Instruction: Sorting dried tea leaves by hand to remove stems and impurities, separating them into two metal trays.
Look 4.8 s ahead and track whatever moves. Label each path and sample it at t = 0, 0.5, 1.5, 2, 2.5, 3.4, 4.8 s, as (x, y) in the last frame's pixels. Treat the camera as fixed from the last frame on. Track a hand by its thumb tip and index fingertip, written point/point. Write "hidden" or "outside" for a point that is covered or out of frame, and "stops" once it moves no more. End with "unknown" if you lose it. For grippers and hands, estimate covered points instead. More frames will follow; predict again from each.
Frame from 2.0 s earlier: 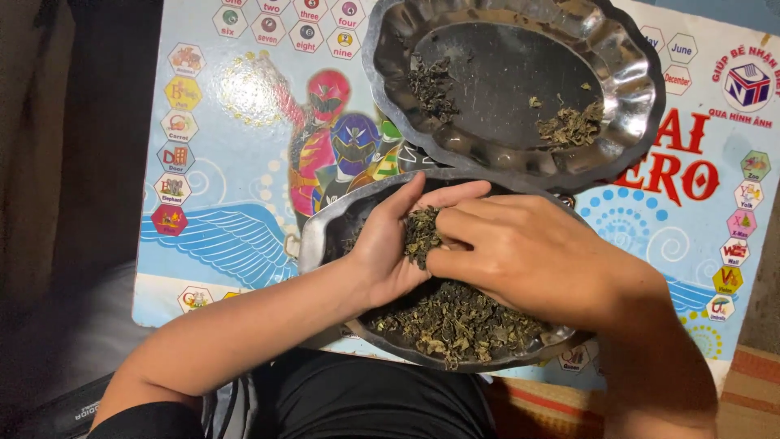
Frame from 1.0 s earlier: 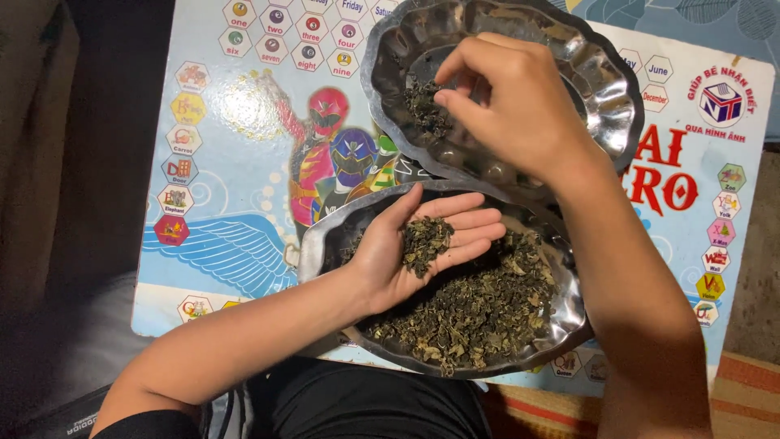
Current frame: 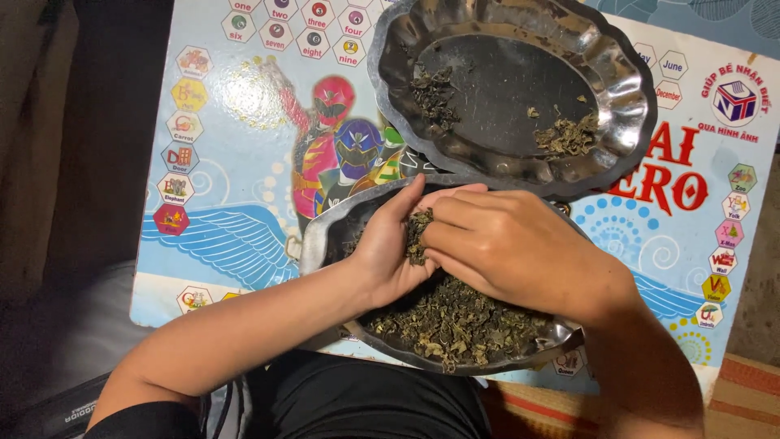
left hand: (427, 176)/(478, 186) (425, 177)/(460, 202) (426, 175)/(480, 188) stops
right hand: (427, 252)/(442, 246) (444, 217)/(437, 211) (433, 251)/(448, 250) (430, 252)/(454, 258) (429, 258)/(446, 261) (490, 213)/(495, 207) (440, 240)/(454, 241)

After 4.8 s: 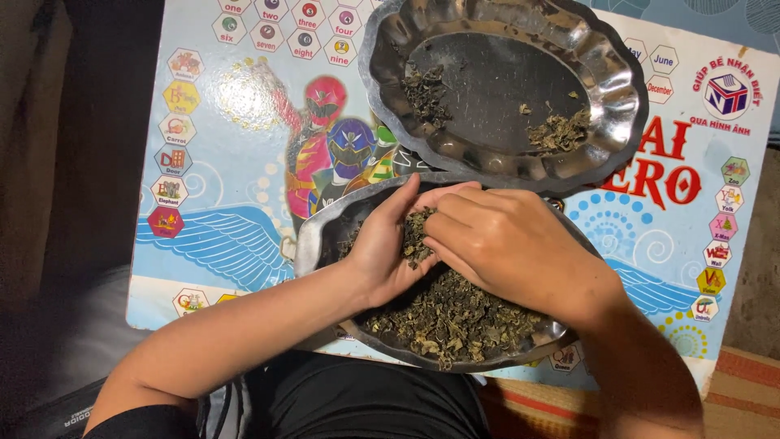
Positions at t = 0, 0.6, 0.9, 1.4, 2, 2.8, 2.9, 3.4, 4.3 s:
left hand: (421, 175)/(474, 185) (423, 172)/(486, 192) (419, 171)/(483, 189) (413, 172)/(449, 196) (413, 172)/(462, 196) (416, 169)/(484, 190) (413, 167)/(482, 190) (409, 168)/(422, 214) (407, 168)/(455, 205)
right hand: (433, 239)/(446, 240) (470, 137)/(468, 144) (445, 101)/(452, 99) (430, 238)/(431, 231) (433, 223)/(434, 221) (450, 109)/(457, 109) (443, 120)/(447, 119) (415, 235)/(419, 225) (424, 223)/(412, 215)

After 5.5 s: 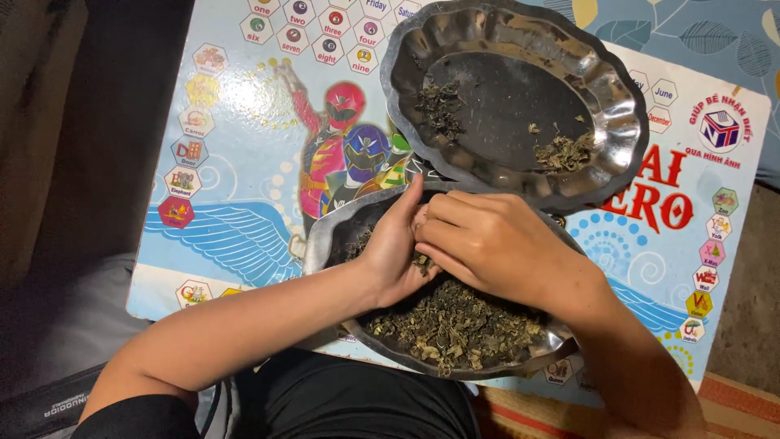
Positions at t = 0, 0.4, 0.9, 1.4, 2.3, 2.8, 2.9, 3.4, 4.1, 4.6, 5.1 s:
handful of dried tea leaves: (422, 259) (425, 248) (432, 247) (434, 245) (433, 241) (435, 241) (434, 241) (435, 242) (431, 246) (438, 243) (438, 242)
left hand: (420, 175)/(426, 224) (417, 174)/(455, 214) (422, 176)/(467, 201) (422, 176)/(475, 204) (433, 180)/(494, 206) (434, 180)/(494, 206) (431, 179)/(492, 206) (432, 181)/(479, 209) (436, 184)/(463, 219) (449, 192)/(497, 206) (449, 188)/(497, 205)
right hand: (418, 242)/(431, 237) (430, 225)/(428, 220) (432, 214)/(435, 211) (440, 213)/(436, 214) (547, 225)/(543, 224) (485, 104)/(482, 99) (484, 91)/(481, 79) (457, 223)/(448, 210) (428, 261)/(445, 226) (583, 167)/(582, 163) (606, 165)/(600, 159)

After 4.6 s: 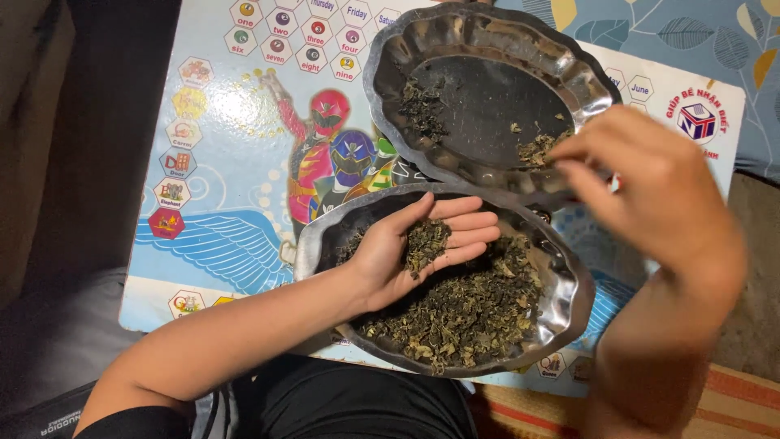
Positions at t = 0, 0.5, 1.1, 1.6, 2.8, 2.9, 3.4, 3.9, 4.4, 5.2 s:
left hand: (433, 193)/(482, 205) (433, 189)/(482, 204) (427, 192)/(448, 208) (426, 191)/(438, 213) (425, 190)/(452, 212) (426, 190)/(448, 211) (426, 190)/(435, 220) (424, 189)/(430, 223) (421, 185)/(471, 196) (417, 180)/(482, 195)
right hand: (561, 164)/(559, 160) (582, 161)/(577, 155) (427, 243)/(443, 240) (423, 237)/(442, 238) (439, 222)/(440, 216) (437, 225)/(436, 219) (432, 219)/(447, 221) (429, 217)/(450, 222) (424, 249)/(433, 249) (438, 260)/(450, 267)

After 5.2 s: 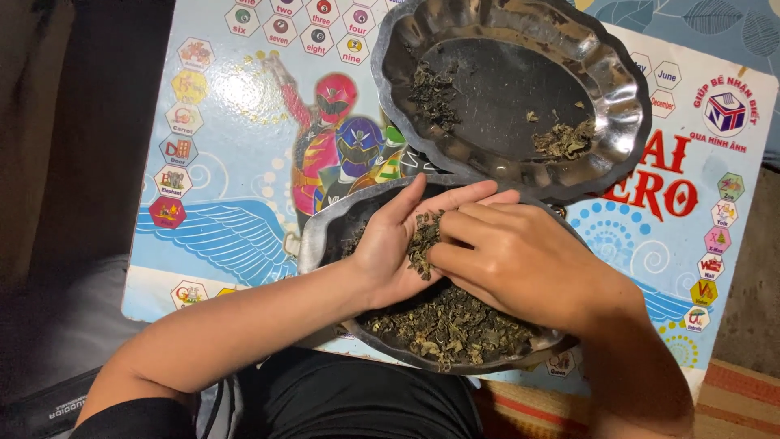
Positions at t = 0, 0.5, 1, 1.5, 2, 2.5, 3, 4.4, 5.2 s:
right hand: (448, 258)/(461, 266) (448, 218)/(452, 222) (462, 79)/(463, 86) (499, 163)/(495, 164) (469, 105)/(475, 105) (447, 100)/(451, 94) (452, 106)/(452, 96) (459, 241)/(464, 235) (450, 247)/(459, 245)

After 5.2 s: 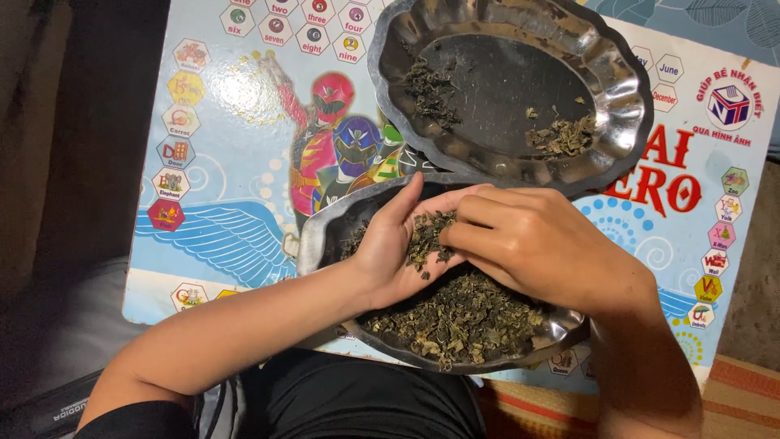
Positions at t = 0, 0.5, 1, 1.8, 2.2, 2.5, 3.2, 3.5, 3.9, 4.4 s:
left hand: (423, 172)/(490, 188) (422, 174)/(486, 193) (423, 169)/(496, 190) (423, 171)/(492, 189) (424, 171)/(492, 191) (423, 169)/(490, 189) (421, 165)/(489, 188) (425, 169)/(491, 185) (424, 170)/(487, 183) (429, 170)/(475, 182)
right hand: (448, 248)/(458, 246) (451, 236)/(465, 237) (609, 133)/(601, 143) (478, 212)/(498, 217) (463, 223)/(474, 223) (477, 197)/(483, 197) (480, 193)/(483, 197) (464, 224)/(467, 216) (463, 224)/(471, 221) (469, 190)/(472, 183)

